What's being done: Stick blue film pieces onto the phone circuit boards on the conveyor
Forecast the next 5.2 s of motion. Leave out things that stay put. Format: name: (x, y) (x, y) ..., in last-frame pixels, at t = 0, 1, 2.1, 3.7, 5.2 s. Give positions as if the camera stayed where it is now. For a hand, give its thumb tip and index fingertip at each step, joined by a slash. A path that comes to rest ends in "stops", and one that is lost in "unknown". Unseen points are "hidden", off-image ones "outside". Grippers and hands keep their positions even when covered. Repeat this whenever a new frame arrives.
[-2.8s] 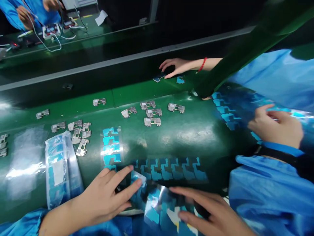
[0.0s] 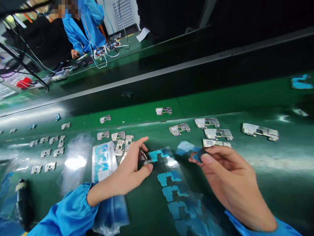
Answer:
phone circuit board: (144, 157) (159, 167) (162, 173) (169, 172) (167, 171)
blue film piece: (189, 150) (169, 157) (162, 171) (168, 170) (166, 170)
left hand: (151, 167)/(149, 142) (165, 174)/(158, 155) (169, 182)/(159, 165) unknown
right hand: (200, 155)/(203, 152) (179, 160)/(178, 160) (172, 171)/(173, 168) (173, 174)/(172, 162) (175, 169)/(176, 166)

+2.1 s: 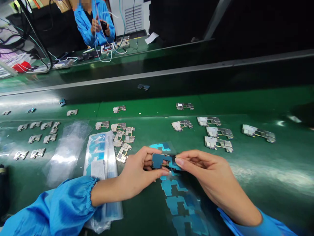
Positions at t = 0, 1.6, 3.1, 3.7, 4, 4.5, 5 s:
phone circuit board: (164, 163) (173, 161) (169, 163) (175, 160) (168, 157) (167, 157) (172, 165)
blue film piece: (164, 161) (173, 158) (168, 161) (177, 159) (227, 156) (182, 157) (172, 164)
right hand: (176, 161)/(176, 160) (180, 161)/(176, 153) (178, 160)/(178, 159) (183, 156)/(183, 156) (254, 145)/(291, 95) (203, 158)/(199, 153) (183, 162)/(186, 163)

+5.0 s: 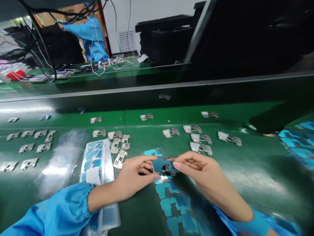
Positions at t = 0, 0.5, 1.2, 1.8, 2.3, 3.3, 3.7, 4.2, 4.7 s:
left hand: (161, 177)/(158, 160) (164, 182)/(159, 162) (163, 182)/(158, 163) (164, 182)/(158, 163) (165, 181)/(160, 162) (164, 180)/(158, 160) (163, 177)/(158, 161) (157, 164)/(157, 163) (159, 166)/(156, 165)

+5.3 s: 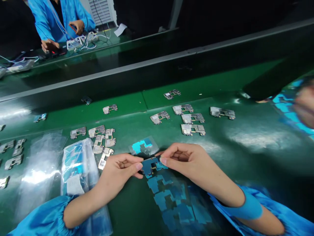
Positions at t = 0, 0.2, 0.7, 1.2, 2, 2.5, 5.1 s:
phone circuit board: (153, 167) (153, 167) (152, 164) (153, 166) (161, 101) hidden hidden
blue film piece: (153, 165) (153, 165) (152, 163) (152, 165) (161, 99) hidden hidden
left hand: (145, 166)/(145, 163) (145, 166)/(145, 163) (145, 166)/(145, 164) (145, 165)/(144, 163) (153, 98)/(145, 104) (131, 97)/(127, 91) unknown
right hand: (160, 160)/(163, 163) (159, 161)/(162, 164) (159, 159)/(161, 163) (158, 158)/(160, 159) (154, 134)/(151, 133) (157, 137)/(154, 137) (165, 140)/(164, 140)

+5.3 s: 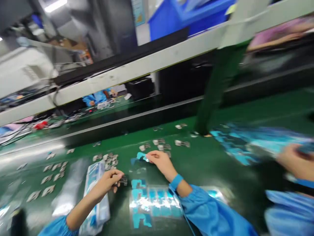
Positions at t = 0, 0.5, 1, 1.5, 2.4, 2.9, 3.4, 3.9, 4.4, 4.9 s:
phone circuit board: (121, 180) (134, 168) (144, 158) (147, 160) (147, 161) stops
blue film piece: (143, 157) (148, 155) (143, 154) (147, 158) (147, 160) stops
right hand: (145, 154)/(145, 153) (145, 149)/(148, 151) (148, 152)/(150, 150) (151, 156)/(154, 157) (150, 158)/(153, 159) stops

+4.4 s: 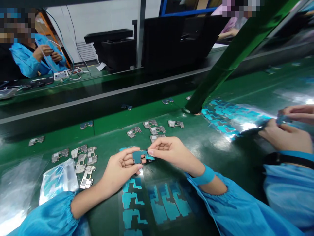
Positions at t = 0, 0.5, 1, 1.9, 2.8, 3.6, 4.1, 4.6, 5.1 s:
left hand: (145, 167)/(140, 151) (145, 167)/(139, 151) (144, 166)/(139, 150) (144, 167)/(139, 151) (135, 152)/(138, 149) (138, 153)/(140, 149) (139, 153)/(140, 151) (135, 154)/(133, 145) (134, 156)/(134, 147)
right hand: (147, 153)/(150, 153) (147, 152)/(150, 152) (147, 153)/(150, 152) (146, 152)/(148, 152) (146, 152)/(148, 152) (147, 153)/(149, 152) (146, 153)/(149, 153) (148, 154)/(147, 148) (143, 144)/(143, 147)

